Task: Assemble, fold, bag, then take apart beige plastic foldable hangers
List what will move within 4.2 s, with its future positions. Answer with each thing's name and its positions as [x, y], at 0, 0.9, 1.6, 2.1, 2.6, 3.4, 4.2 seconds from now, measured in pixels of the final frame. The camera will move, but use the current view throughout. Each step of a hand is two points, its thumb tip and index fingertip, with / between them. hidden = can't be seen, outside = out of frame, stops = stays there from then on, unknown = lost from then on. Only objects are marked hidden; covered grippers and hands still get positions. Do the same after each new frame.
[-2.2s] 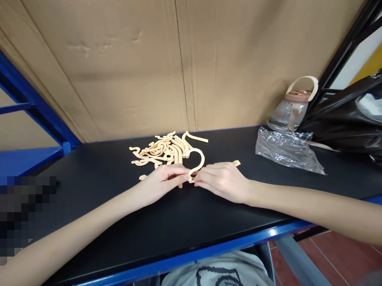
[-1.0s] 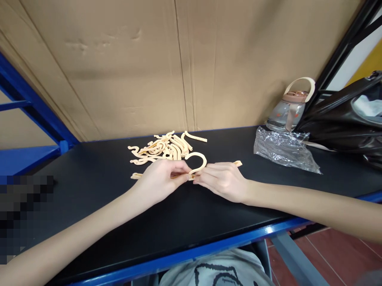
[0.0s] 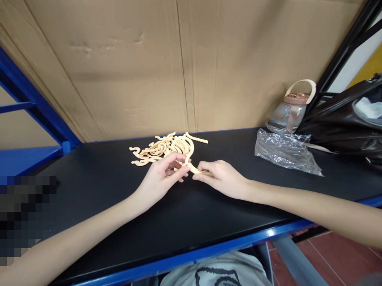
beige foldable hanger with hook: [188, 161] [195, 158] [213, 156] [213, 164] stops
left hand: [191, 167]/[189, 165] [188, 173]/[186, 171] [188, 176]/[188, 175] [193, 181]/[193, 176] [158, 159]/[160, 157] [152, 165]/[158, 167] [156, 156]/[159, 159]
right hand: [194, 176]/[208, 179] [201, 169]/[209, 172] [216, 162]/[223, 164] [220, 161]/[225, 164] [201, 194]/[192, 183] stops

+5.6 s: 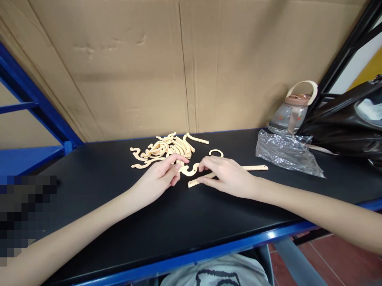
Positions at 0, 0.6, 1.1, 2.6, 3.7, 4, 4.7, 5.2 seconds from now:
beige foldable hanger with hook: [221, 168] [221, 168] [222, 168] [222, 158] [223, 164] [224, 163] [227, 164] [227, 163]
beige notched hanger end piece: [184, 170] [185, 172] [187, 182] [180, 189] [172, 202] stops
left hand: [182, 163]/[188, 165] [180, 167]/[188, 166] [191, 183]/[181, 190] [189, 181]/[183, 197] [187, 198]/[188, 209] [186, 199]/[189, 208] [186, 203]/[190, 209] [188, 200]/[188, 207]
right hand: [199, 178]/[200, 173] [200, 173]/[199, 173] [194, 181]/[195, 177] [196, 184]/[197, 183] [193, 197]/[193, 198] [194, 198]/[193, 199] [195, 197]/[195, 198] [194, 196]/[196, 196]

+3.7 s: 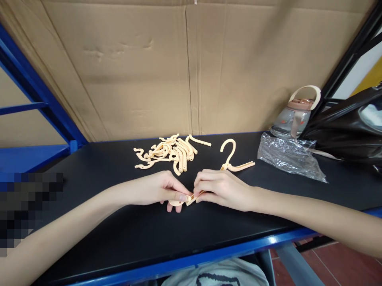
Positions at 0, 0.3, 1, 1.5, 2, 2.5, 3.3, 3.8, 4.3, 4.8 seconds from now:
left hand: [190, 199]/[190, 211] [189, 200]/[192, 210] [189, 204]/[193, 211] [191, 201]/[190, 209] [194, 192]/[193, 204] [194, 193]/[195, 203] [190, 194]/[196, 201] [193, 197]/[194, 208] [189, 203]/[192, 213] [191, 205]/[191, 217]

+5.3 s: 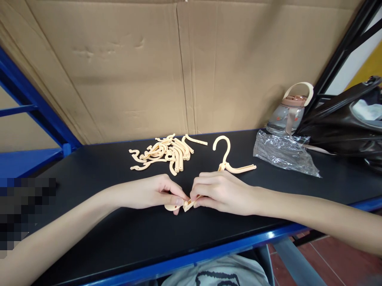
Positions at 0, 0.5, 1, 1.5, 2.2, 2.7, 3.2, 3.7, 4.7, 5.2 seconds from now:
left hand: [187, 204]/[188, 216] [187, 207]/[193, 216] [184, 210]/[194, 215] [184, 207]/[194, 211] [186, 207]/[192, 213] [184, 201]/[190, 210] [189, 205]/[191, 215] [183, 204]/[189, 212] [185, 205]/[192, 212] [184, 204]/[193, 209]

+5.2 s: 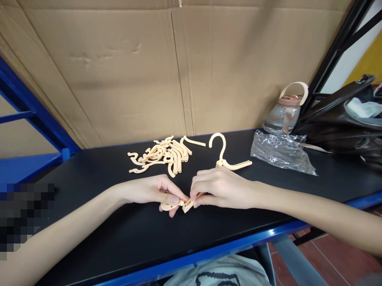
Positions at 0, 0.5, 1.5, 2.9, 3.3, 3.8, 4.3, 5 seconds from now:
beige foldable hanger with hook: [221, 163] [220, 164] [228, 161] [226, 170] [225, 164] [229, 159] [233, 161] [231, 162]
beige notched hanger end piece: [168, 207] [170, 210] [177, 193] [167, 189] [174, 190] [174, 187] [170, 181] [179, 190]
left hand: [182, 205]/[192, 210] [186, 207]/[191, 213] [191, 188]/[188, 196] [175, 192]/[178, 198] [180, 192]/[177, 201] [177, 190]/[187, 189] [186, 179]/[190, 181] [188, 183]/[190, 188]
right hand: [194, 206]/[194, 204] [192, 206]/[193, 203] [194, 185]/[196, 188] [196, 190]/[201, 192] [194, 185]/[201, 191] [197, 181]/[201, 184] [196, 179]/[200, 181] [196, 182]/[199, 185]

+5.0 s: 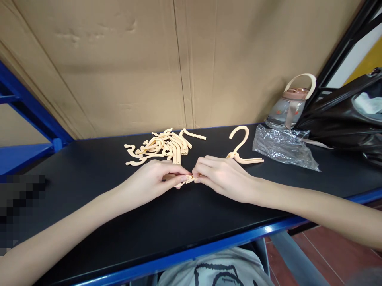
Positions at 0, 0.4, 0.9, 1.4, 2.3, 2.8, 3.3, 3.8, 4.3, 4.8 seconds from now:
beige foldable hanger with hook: [233, 156] [227, 153] [223, 155] [224, 156] [224, 155] [224, 158] [230, 161] [228, 152] stops
beige notched hanger end piece: [178, 184] [175, 193] [171, 207] [173, 200] [177, 190] [177, 188] [175, 177] [177, 194] [174, 203] [172, 199]
left hand: [188, 177]/[189, 182] [187, 185]/[176, 201] [190, 202]/[189, 215] [185, 200]/[178, 216] [180, 191]/[182, 193] [188, 184]/[177, 191] [190, 177]/[174, 181] [189, 184]/[181, 197] [193, 193]/[189, 208] [191, 191]/[168, 209]
right hand: [197, 176]/[199, 179] [194, 185]/[195, 186] [195, 201]/[195, 201] [193, 196]/[196, 196] [194, 186]/[194, 185] [192, 184]/[194, 183] [192, 177]/[197, 177] [198, 185]/[201, 182] [198, 200]/[200, 195] [197, 197]/[200, 194]

